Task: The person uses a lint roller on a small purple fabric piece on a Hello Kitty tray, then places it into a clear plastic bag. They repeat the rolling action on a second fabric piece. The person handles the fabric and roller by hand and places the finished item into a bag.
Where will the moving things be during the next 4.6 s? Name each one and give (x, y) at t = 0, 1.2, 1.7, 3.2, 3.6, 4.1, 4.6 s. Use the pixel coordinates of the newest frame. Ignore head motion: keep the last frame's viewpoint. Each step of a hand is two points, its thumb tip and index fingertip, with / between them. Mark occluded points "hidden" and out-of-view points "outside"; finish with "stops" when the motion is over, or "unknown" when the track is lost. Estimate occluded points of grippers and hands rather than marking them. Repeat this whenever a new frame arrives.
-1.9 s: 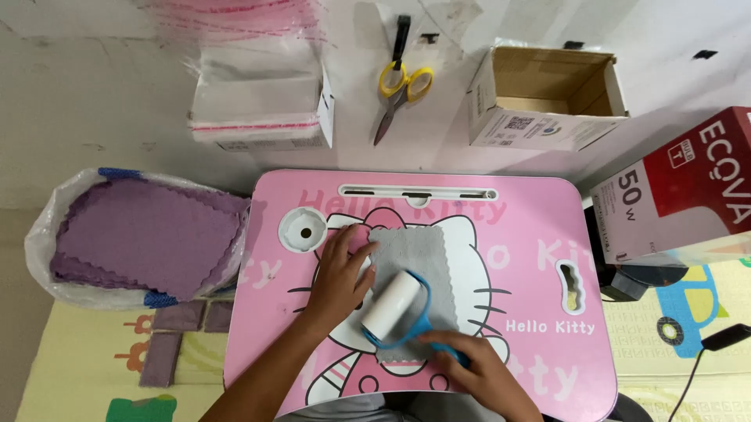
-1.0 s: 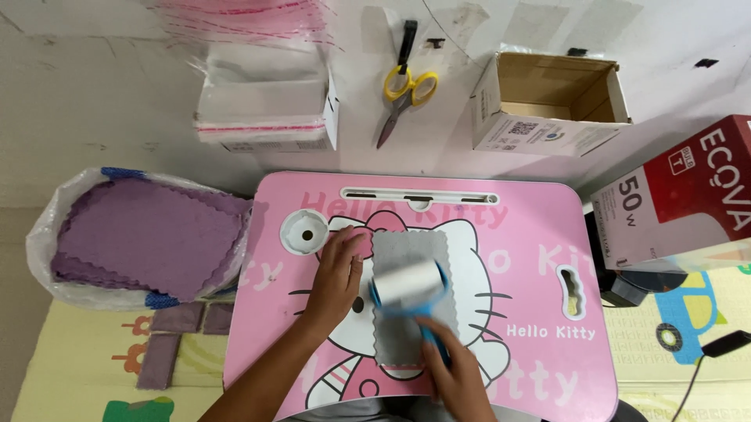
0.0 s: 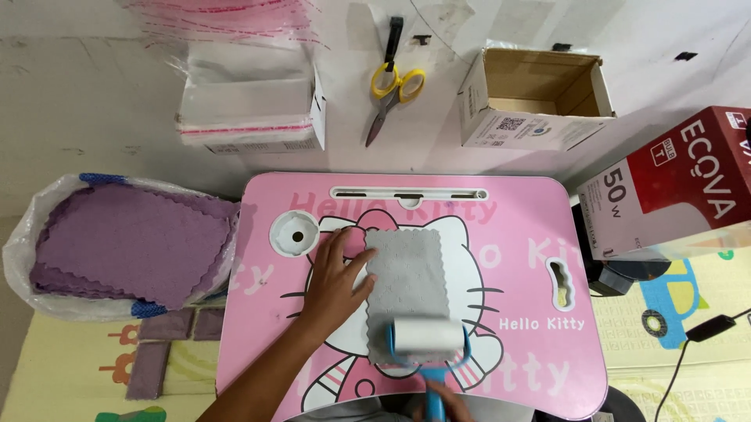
blue lint roller: (429, 353) (493, 345) (641, 48) (532, 97) (566, 102) stops
purple and grey fabric piece: (407, 294) (408, 299) (409, 300) (409, 300) (409, 300) (409, 296) (408, 274)
left hand: (373, 274)/(374, 251) (373, 274)/(370, 253) (372, 281)/(370, 257) (361, 272)/(363, 245) (371, 254)/(367, 228) (367, 237)/(366, 229) (369, 215)/(371, 211)
right hand: (425, 401)/(426, 366) (538, 399)/(555, 347) outside/(709, 80) (602, 92)/(559, 102) (459, 251)/(441, 249) (442, 239)/(438, 226) (444, 213)/(443, 210)

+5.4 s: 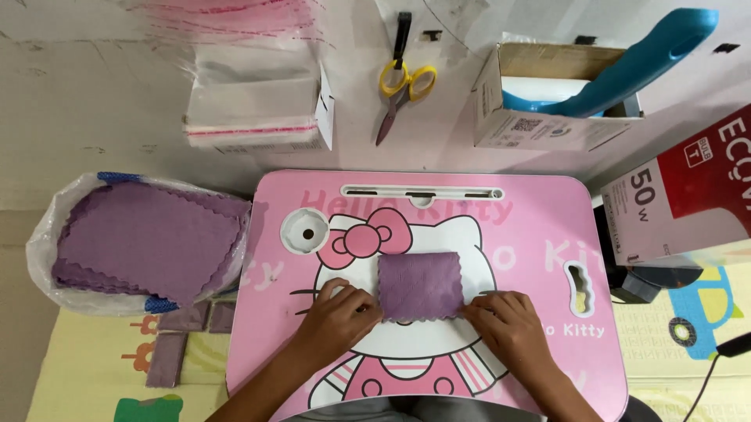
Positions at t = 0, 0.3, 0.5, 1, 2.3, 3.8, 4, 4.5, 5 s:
blue lint roller: (587, 96) (587, 96) (587, 96) (587, 96) (587, 96) (686, 57) (613, 196) (463, 330) (427, 249)
left hand: (371, 307)/(372, 316) (367, 311)/(377, 321) (364, 310)/(377, 320) (366, 309)/(375, 319) (382, 317)/(401, 314) (388, 300)/(383, 275) (389, 300)/(382, 273) (391, 297)/(385, 266) (388, 294)/(382, 261)
right hand: (467, 314)/(465, 308) (466, 317)/(464, 310) (464, 318)/(466, 313) (463, 318)/(462, 315) (462, 316)/(462, 311) outside (649, 286)/(686, 244) (488, 378)/(486, 354) (440, 294)/(442, 265)

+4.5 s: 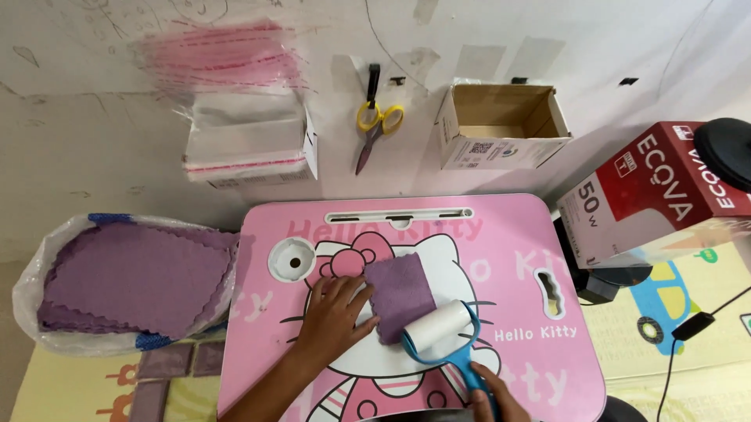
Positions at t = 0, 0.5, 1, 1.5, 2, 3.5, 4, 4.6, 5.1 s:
blue lint roller: (451, 347) (409, 271) (458, 349) (403, 301) (440, 351) (413, 290) (430, 329) (405, 282) (428, 327)
left hand: (380, 318)/(372, 288) (377, 315)/(369, 284) (375, 316)/(368, 282) (351, 294)/(358, 271) (377, 318)/(367, 278) (378, 330)/(366, 277) (376, 330)/(367, 273) (377, 331)/(356, 267) (376, 331)/(368, 275)
right hand: (477, 388)/(473, 366) (425, 309)/(425, 282) (484, 388)/(482, 366) (430, 334)/(422, 310) (462, 390)/(461, 364) (418, 331)/(421, 301) (443, 376)/(442, 346) (419, 322)/(416, 295) (448, 373)/(444, 342)

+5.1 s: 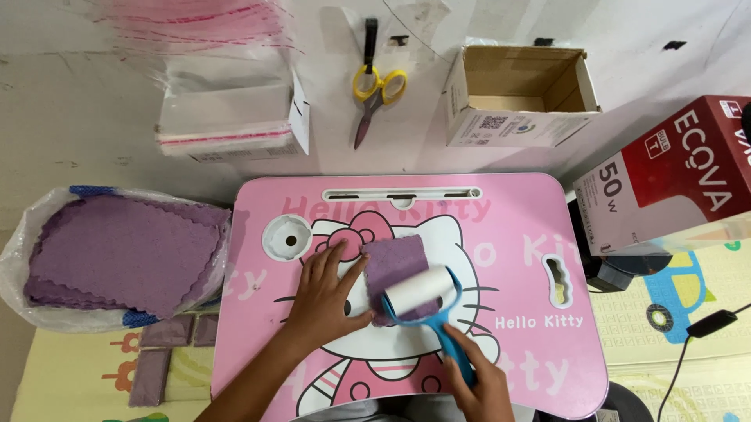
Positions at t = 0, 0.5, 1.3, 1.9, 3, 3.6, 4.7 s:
blue lint roller: (428, 308) (464, 310) (515, 312) (472, 327) (412, 310) (398, 274) (388, 258)
purple and grey fabric piece: (397, 272) (412, 281) (434, 278) (405, 285) (388, 272) (392, 293) (390, 289)
left hand: (373, 314)/(366, 256) (407, 286)/(422, 263) (413, 248)/(430, 255) (352, 302)/(375, 288) (337, 291)/(353, 266) (342, 291)/(358, 268) (343, 290)/(341, 250)

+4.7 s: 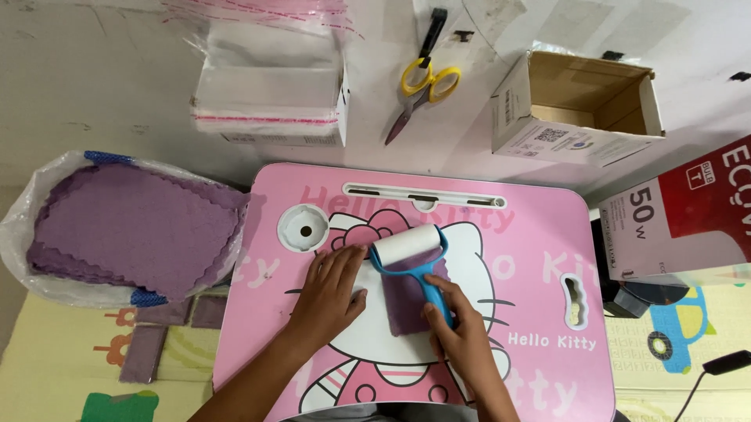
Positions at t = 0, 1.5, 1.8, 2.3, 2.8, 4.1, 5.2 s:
blue lint roller: (414, 261) (453, 332) (443, 315) (423, 280) (439, 344) (555, 318) (605, 92)
purple and grey fabric piece: (412, 293) (415, 282) (415, 276) (412, 294) (417, 284) (418, 290) (419, 292)
left hand: (362, 288)/(365, 248) (360, 288)/(383, 268) (361, 288)/(379, 262) (361, 289)/(379, 261) (368, 293)/(386, 270) stops
right hand: (429, 306)/(425, 280) (471, 391)/(463, 362) (471, 361)/(458, 340) (448, 327)/(438, 302) (449, 404)/(451, 370) (576, 396)/(597, 362) (703, 66)/(684, 114)

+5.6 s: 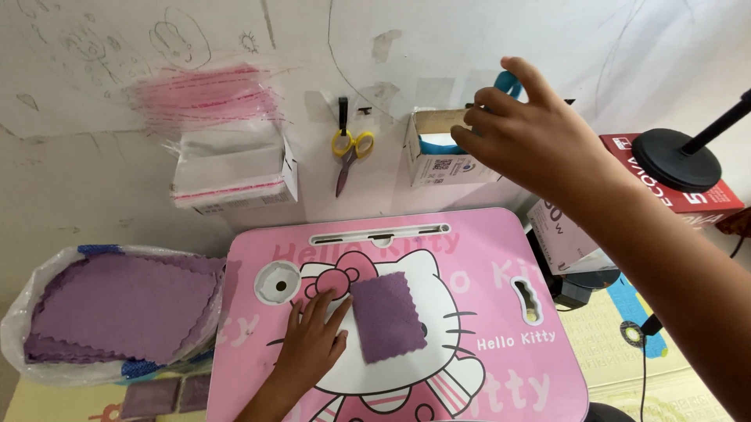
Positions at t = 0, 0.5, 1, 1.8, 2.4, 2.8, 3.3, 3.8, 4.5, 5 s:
blue lint roller: (464, 138) (480, 142) (480, 142) (480, 142) (480, 142) (480, 142) (480, 142) (480, 142) (473, 140) (518, 76)
purple and grey fabric piece: (388, 316) (388, 316) (391, 313) (388, 317) (388, 322) (387, 323) (385, 322) (376, 325) stops
left hand: (342, 329)/(350, 298) (360, 304)/(345, 277) (362, 305)/(354, 286) (363, 307)/(370, 295) (357, 329)/(363, 326) (354, 335)/(358, 334) (353, 335)/(361, 337) (345, 315)/(356, 306) stops
right hand: (495, 117)/(477, 134) (468, 179)/(429, 173) (410, 287)/(403, 261) (410, 299)/(409, 292) (414, 331)/(411, 327) (412, 335)/(412, 329) (416, 344)/(410, 334) (384, 385)/(370, 366) (502, 104)/(483, 122) (558, 91)/(581, 66)

